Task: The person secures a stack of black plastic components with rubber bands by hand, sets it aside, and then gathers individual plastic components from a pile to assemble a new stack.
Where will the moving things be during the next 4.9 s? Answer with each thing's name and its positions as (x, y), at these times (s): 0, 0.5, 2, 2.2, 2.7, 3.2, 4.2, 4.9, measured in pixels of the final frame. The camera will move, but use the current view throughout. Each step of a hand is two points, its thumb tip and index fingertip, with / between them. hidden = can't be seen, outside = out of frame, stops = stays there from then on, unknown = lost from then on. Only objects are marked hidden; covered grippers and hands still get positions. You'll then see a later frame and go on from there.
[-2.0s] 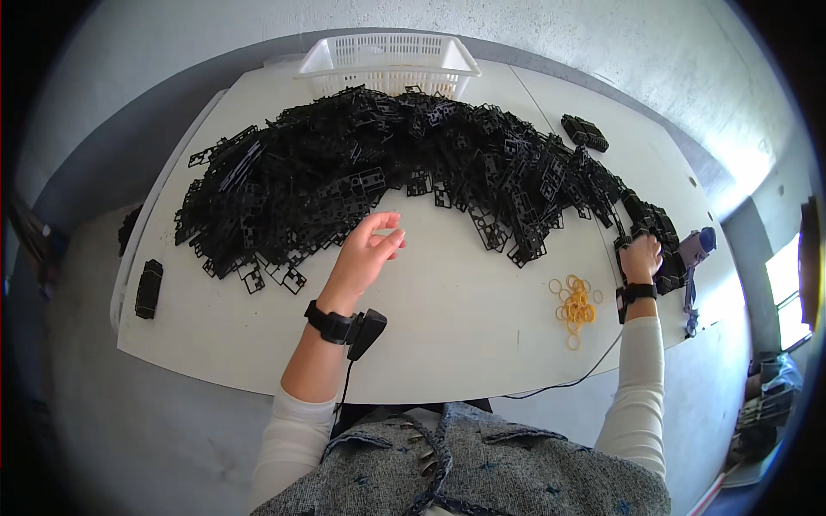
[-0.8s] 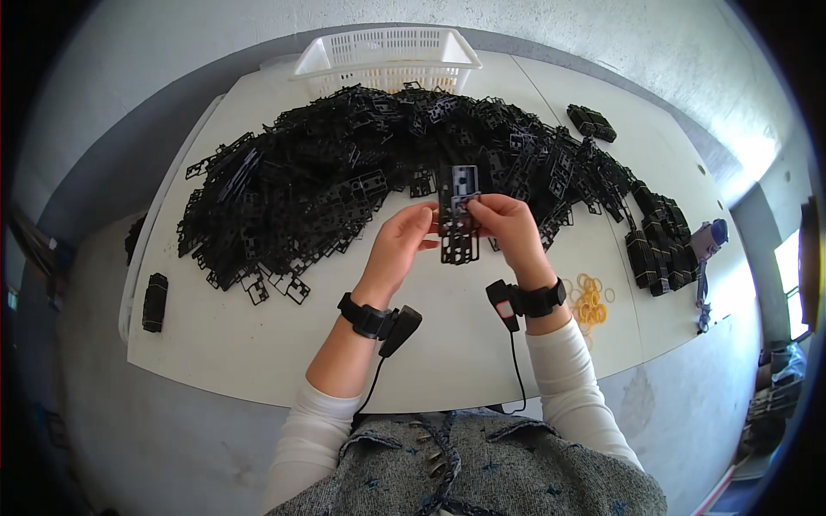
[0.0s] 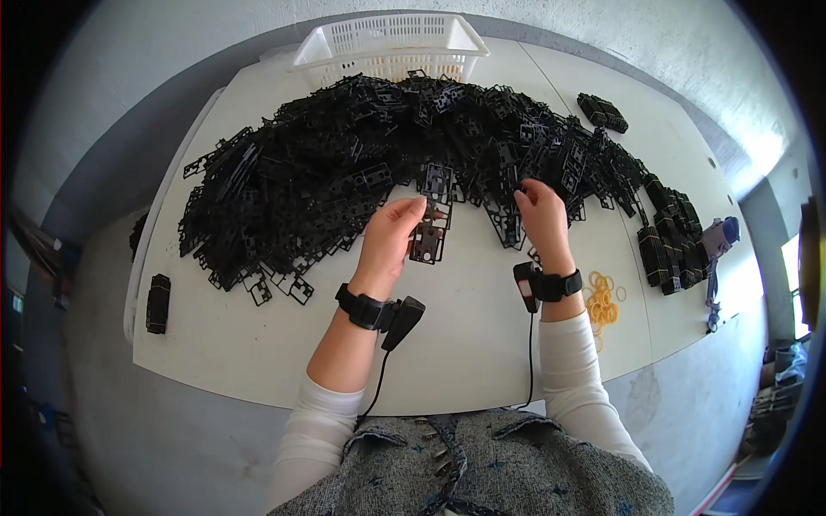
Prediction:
loose stack of black plastic components: (432, 213) (460, 208) (456, 208) (463, 212) (454, 215) (453, 220) hidden hidden
left hand: (419, 200)/(431, 207) (452, 226)/(455, 203) (451, 232)/(458, 183) (454, 235)/(465, 184) (453, 232)/(460, 179) (458, 238)/(456, 188) (408, 210)/(392, 181) (399, 196)/(385, 171)
right hand: (511, 193)/(521, 189) (457, 208)/(456, 205) (458, 229)/(455, 201) (458, 229)/(457, 209) (470, 220)/(459, 181) (469, 219)/(461, 189) (476, 214)/(468, 208) (459, 182)/(468, 174)

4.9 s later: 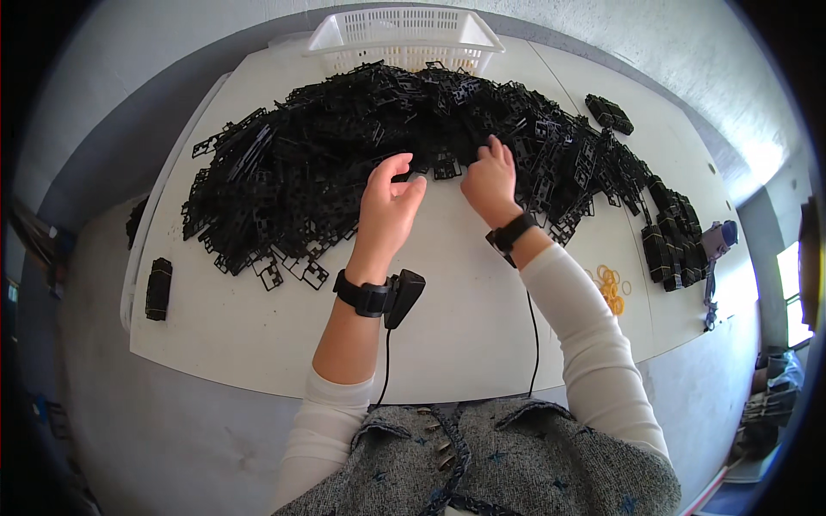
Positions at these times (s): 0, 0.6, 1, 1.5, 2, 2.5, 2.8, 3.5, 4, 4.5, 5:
loose stack of black plastic components: hidden (460, 194) (463, 197) (442, 187) (465, 201) (475, 212) (476, 213) (436, 181) (453, 186) (476, 200) (471, 204)
black plastic frame component: hidden hidden hidden hidden (511, 201) (491, 180) (500, 202) (485, 174) (483, 221) hidden hidden
left hand: (421, 179)/(406, 154) (445, 177)/(470, 174) (444, 176)/(474, 178) (421, 167)/(450, 169) (447, 180)/(473, 184) (451, 180)/(487, 186) (474, 195)/(489, 190) (443, 181)/(440, 160) (465, 194)/(465, 176) (442, 190)/(473, 178) (440, 190)/(470, 180)
right hand: (473, 171)/(482, 164) (500, 198)/(502, 190) (544, 172)/(535, 173) (527, 215)/(541, 214) (536, 182)/(531, 171) (521, 187)/(517, 183) (515, 181)/(513, 175) (524, 175)/(515, 163) (494, 206)/(494, 203) (499, 198)/(496, 201) (493, 201)/(492, 207)

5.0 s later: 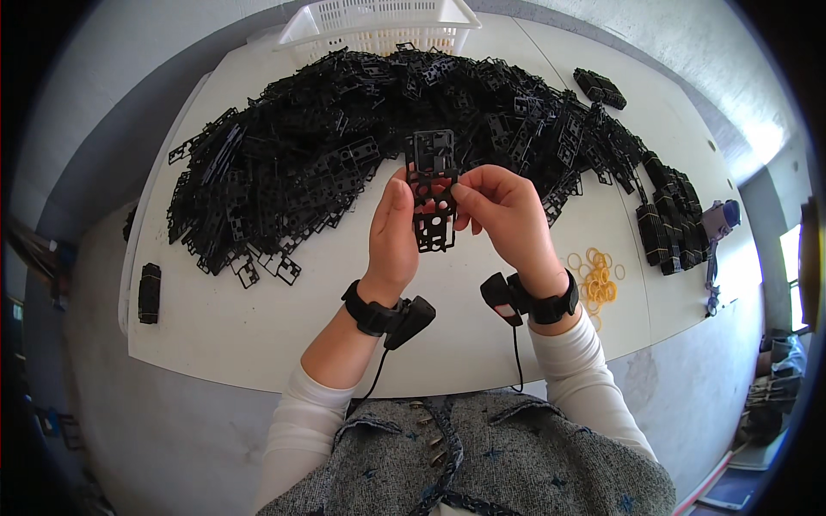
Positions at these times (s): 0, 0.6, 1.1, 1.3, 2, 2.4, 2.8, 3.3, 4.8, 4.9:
loose stack of black plastic components: (432, 191) (434, 191) (452, 199) (454, 201) (462, 211) (457, 211) (459, 208) (459, 209) (451, 217) (455, 226)
left hand: (394, 180)/(432, 166) (416, 181)/(438, 168) (440, 193)/(461, 181) (444, 197)/(462, 185) (452, 199)/(473, 195) (459, 206)/(476, 204) (446, 189)/(479, 194) (434, 183)/(481, 193) (418, 178)/(470, 188) (420, 185)/(476, 199)
right hand: (456, 187)/(456, 193) (457, 188)/(456, 174) (474, 178)/(470, 137) (474, 179)/(472, 135) (477, 173)/(463, 156) (476, 175)/(462, 151) (472, 174)/(467, 138) (476, 173)/(464, 141) (482, 171)/(473, 144) (473, 174)/(468, 148)

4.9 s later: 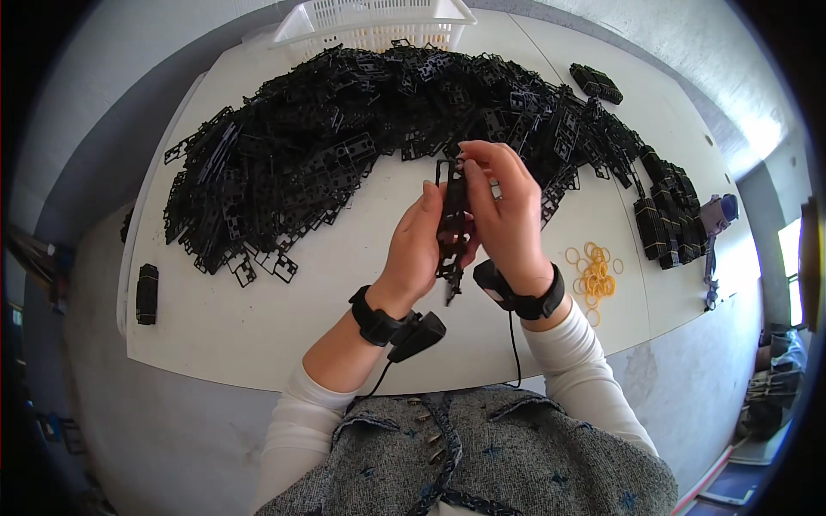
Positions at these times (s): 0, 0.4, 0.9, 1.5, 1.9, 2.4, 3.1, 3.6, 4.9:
loose stack of black plastic components: (452, 221) (427, 214) (421, 201) (438, 195) (440, 193) (443, 202) (404, 176) (412, 183) (424, 186)
black plastic frame component: hidden hidden hidden hidden hidden hidden hidden (495, 154) (463, 191)
left hand: (416, 179)/(473, 193) (393, 170)/(447, 177) (384, 168)/(430, 163) (413, 174)/(454, 169) (425, 179)/(451, 165) (437, 182)/(453, 168) (414, 171)/(429, 161) (413, 175)/(432, 168) (396, 164)/(429, 168)
right hand: (469, 168)/(464, 141) (425, 202)/(439, 171) (423, 209)/(439, 196) (446, 184)/(465, 174) (449, 184)/(466, 175) (457, 178)/(452, 177) (507, 162)/(517, 158) (499, 178)/(509, 175) (491, 156)/(481, 132)

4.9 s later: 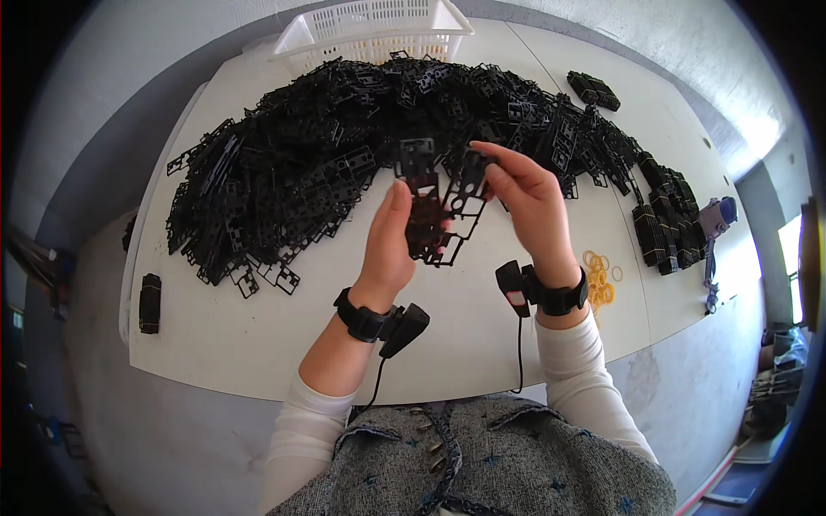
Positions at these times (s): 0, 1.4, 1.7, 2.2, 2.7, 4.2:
loose stack of black plastic components: (422, 200) (458, 223) (458, 225) (425, 207) (422, 205) (400, 194)
black plastic frame component: hidden hidden hidden hidden (562, 115) (463, 179)
left hand: (394, 179)/(427, 181) (451, 209)/(475, 210) (442, 189)/(479, 211) (406, 178)/(445, 202) (405, 175)/(440, 199) (377, 174)/(417, 179)
right hand: (488, 169)/(477, 145) (475, 172)/(460, 161) (470, 180)/(456, 165) (529, 146)/(537, 131) (543, 139)/(553, 124) (498, 157)/(492, 146)

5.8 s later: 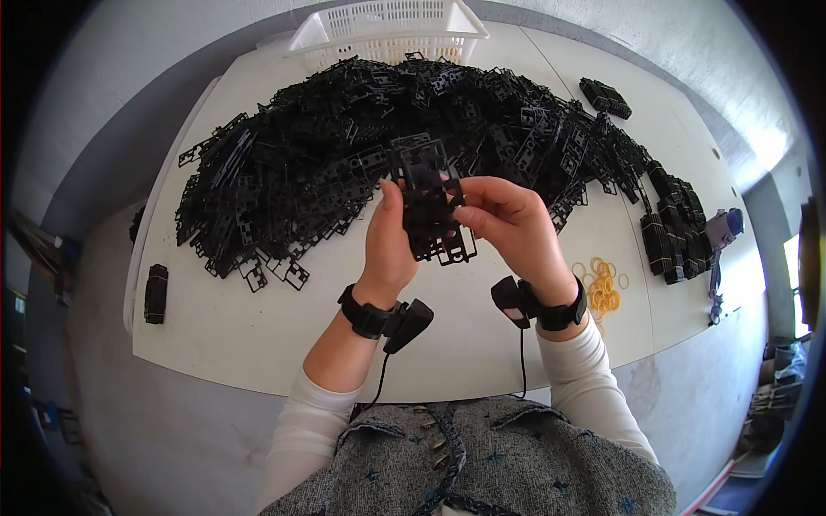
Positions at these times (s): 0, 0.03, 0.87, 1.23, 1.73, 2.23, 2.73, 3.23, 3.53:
loose stack of black plastic components: (427, 199) (428, 199) (432, 202) (434, 204) (433, 203) (457, 219) (461, 225) stops
left hand: (372, 176)/(434, 178) (372, 177)/(433, 178) (381, 181)/(447, 189) (388, 181)/(454, 196) (388, 179)/(453, 193) (421, 191)/(478, 217) (425, 190)/(484, 215) (476, 223)/(485, 220) (477, 223)/(481, 220)
right hand: (459, 213)/(455, 194) (457, 214)/(454, 196) (455, 214)/(472, 220) (456, 216)/(472, 219) (462, 207)/(457, 154) (486, 186)/(477, 159) (491, 187)/(487, 175) stops

